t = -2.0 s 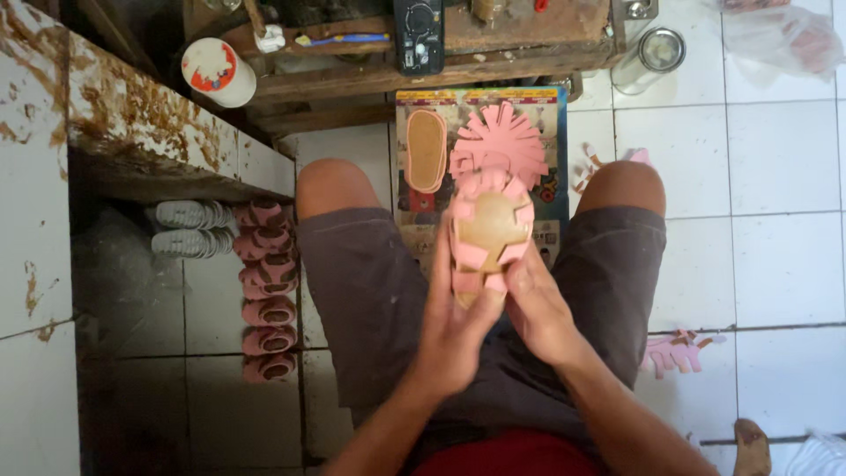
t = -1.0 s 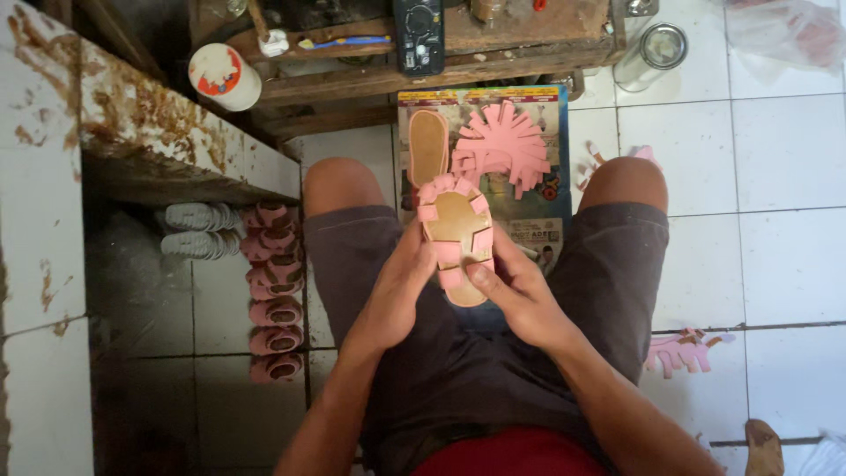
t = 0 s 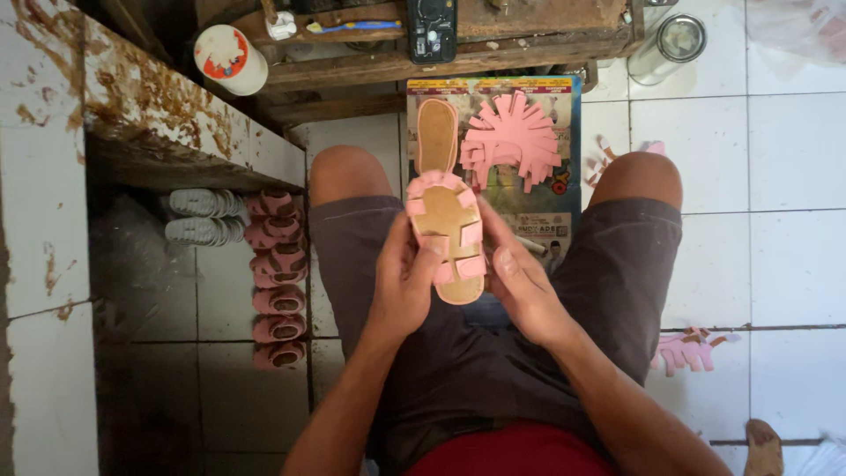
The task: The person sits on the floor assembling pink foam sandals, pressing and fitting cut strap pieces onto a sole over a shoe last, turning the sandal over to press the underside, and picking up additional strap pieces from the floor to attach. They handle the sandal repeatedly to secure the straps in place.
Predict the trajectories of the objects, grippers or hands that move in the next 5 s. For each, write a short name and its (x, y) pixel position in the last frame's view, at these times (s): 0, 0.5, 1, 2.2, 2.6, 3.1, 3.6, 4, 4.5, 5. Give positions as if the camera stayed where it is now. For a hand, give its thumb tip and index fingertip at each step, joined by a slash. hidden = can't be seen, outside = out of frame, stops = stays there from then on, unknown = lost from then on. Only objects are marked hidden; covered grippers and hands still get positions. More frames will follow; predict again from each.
pink strappy sandal on shoe last: (447, 235) (457, 232) (525, 399) outside outside (559, 475) outside outside (530, 335) (518, 332)
left hand: (436, 239)/(438, 199) (416, 245)/(397, 196) (479, 348)/(516, 358) outside/(535, 453) (519, 451)/(527, 450) (518, 446)/(529, 448) outside/(560, 414) outside (523, 337)/(529, 286) (513, 326)/(519, 283)
right hand: (503, 249)/(478, 206) (490, 272)/(495, 220) (567, 381)/(532, 354) outside/(581, 454) outside/(578, 437) outside/(580, 434) outside outside (576, 327)/(541, 289) (542, 331)/(528, 286)

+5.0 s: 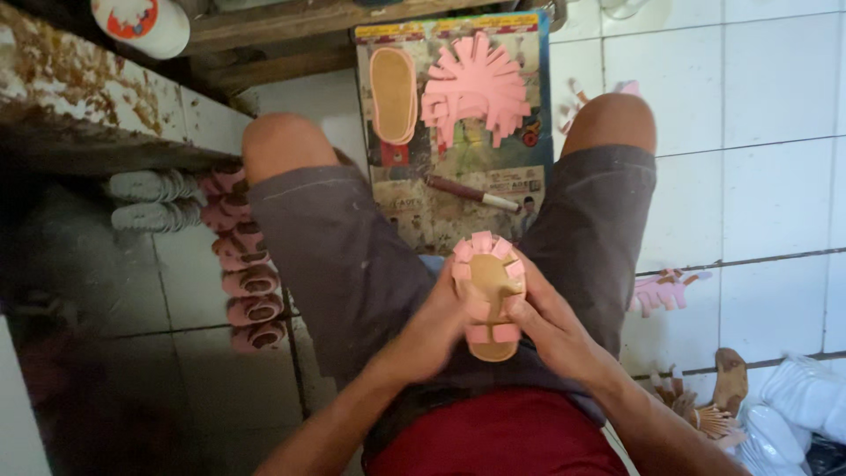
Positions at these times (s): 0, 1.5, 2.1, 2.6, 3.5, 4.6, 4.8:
pink strappy sandal on shoe last: (489, 295) (480, 316) (479, 314) (433, 228) (458, 260) (461, 314) (384, 277)
left hand: (482, 290)/(487, 243) (467, 270)/(483, 280) (468, 267)/(474, 283) (376, 196)/(444, 174) (422, 230)/(461, 208) (440, 353)/(451, 271) (388, 298)/(387, 212)
right hand: (513, 291)/(498, 245) (498, 276)/(469, 268) (489, 273)/(469, 262) (485, 296)/(489, 257) (503, 243)/(500, 203) (477, 285)/(456, 303) (471, 244)/(446, 252)

